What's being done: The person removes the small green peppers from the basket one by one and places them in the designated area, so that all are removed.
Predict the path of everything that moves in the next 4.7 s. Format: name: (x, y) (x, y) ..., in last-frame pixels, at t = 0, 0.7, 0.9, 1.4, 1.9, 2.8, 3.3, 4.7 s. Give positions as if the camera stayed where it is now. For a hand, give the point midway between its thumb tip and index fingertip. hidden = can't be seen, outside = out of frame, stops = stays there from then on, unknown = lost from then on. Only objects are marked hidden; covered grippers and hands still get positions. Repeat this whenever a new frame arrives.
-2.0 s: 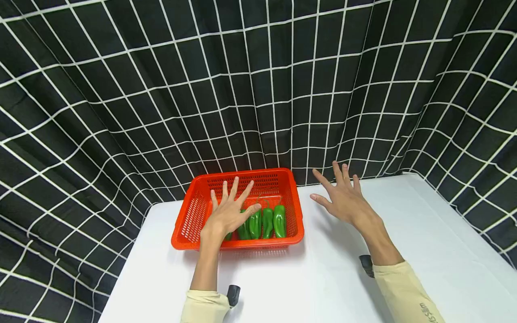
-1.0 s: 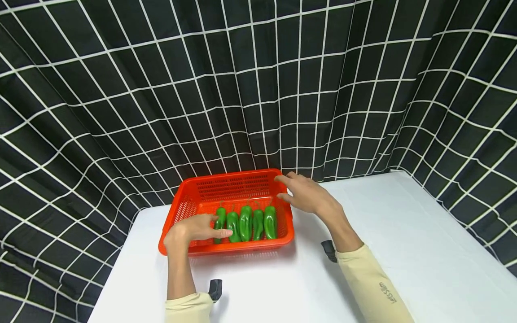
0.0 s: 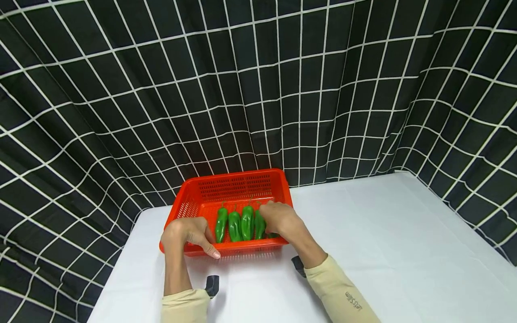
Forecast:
small green pepper: (274, 233) (273, 212) (271, 211) hidden hidden (270, 193) (292, 186) (298, 214)
right hand: (272, 230) (271, 229) (270, 228) (271, 231) (269, 228) (286, 205) (307, 198) (305, 224)

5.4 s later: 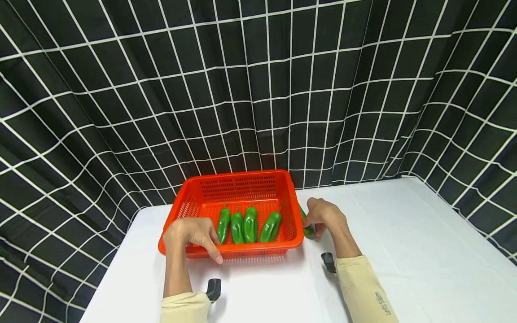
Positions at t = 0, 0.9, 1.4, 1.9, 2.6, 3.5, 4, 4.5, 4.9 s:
small green pepper: (271, 227) (271, 227) (271, 227) (271, 227) (271, 227) (274, 218) (275, 214) (268, 212) (267, 213)
right hand: (312, 225) (314, 225) (316, 222) (312, 203) (277, 206) (265, 240) (266, 240) (275, 236) (270, 232)

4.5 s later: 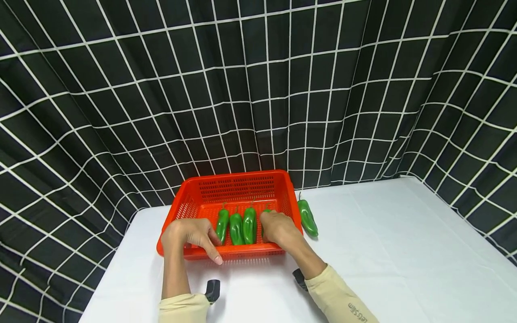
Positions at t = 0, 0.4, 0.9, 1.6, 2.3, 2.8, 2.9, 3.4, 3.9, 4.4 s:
small green pepper: (267, 213) (266, 213) (263, 209) (269, 200) (285, 193) (305, 193) (310, 194) (321, 208) (320, 215) (321, 214)
right hand: (274, 237) (270, 232) (267, 227) (271, 214) (289, 199) (309, 195) (314, 196) (326, 206) (330, 212) (329, 214)

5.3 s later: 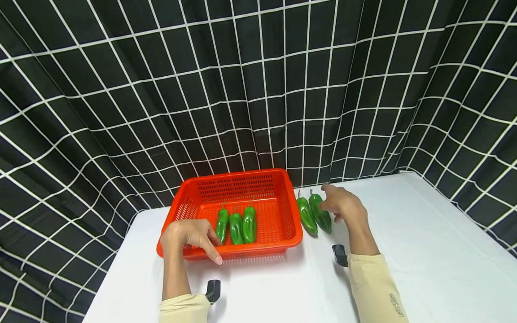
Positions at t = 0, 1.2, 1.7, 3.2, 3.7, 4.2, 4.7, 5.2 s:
small green pepper: (250, 225) (250, 225) (248, 226) (267, 210) (258, 209) (267, 201) (287, 189) (308, 183)
right hand: (329, 199) (266, 203) (253, 226) (270, 228) (268, 224) (271, 213) (294, 200) (314, 194)

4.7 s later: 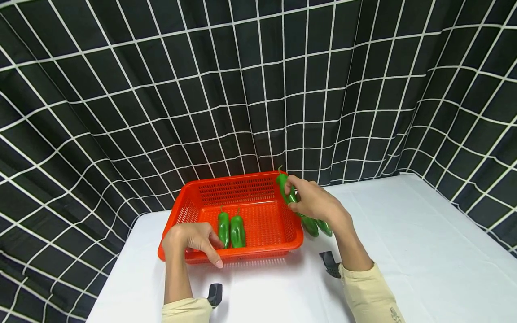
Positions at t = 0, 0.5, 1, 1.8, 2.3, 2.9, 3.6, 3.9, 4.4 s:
small green pepper: (287, 191) (308, 185) (326, 189) (334, 207) (333, 209) (333, 211) stops
left hand: (228, 259) (228, 259) (228, 258) (228, 258) (229, 257) (228, 257) (228, 257) (226, 257) (216, 254)
right hand: (294, 202) (314, 196) (332, 196) (344, 205) (344, 211) (344, 217) (344, 214) (335, 201) (292, 197)

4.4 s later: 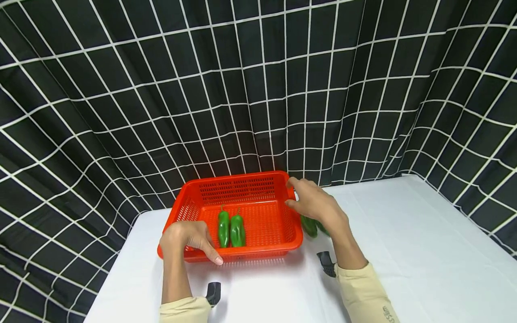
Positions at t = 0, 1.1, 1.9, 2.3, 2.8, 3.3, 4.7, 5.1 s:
small green pepper: (238, 231) (236, 231) (239, 229) (242, 228) (242, 224) (245, 214) (276, 193) (294, 187)
right hand: (292, 197) (241, 240) (248, 246) (252, 244) (256, 236) (259, 229) (288, 208) (304, 198)

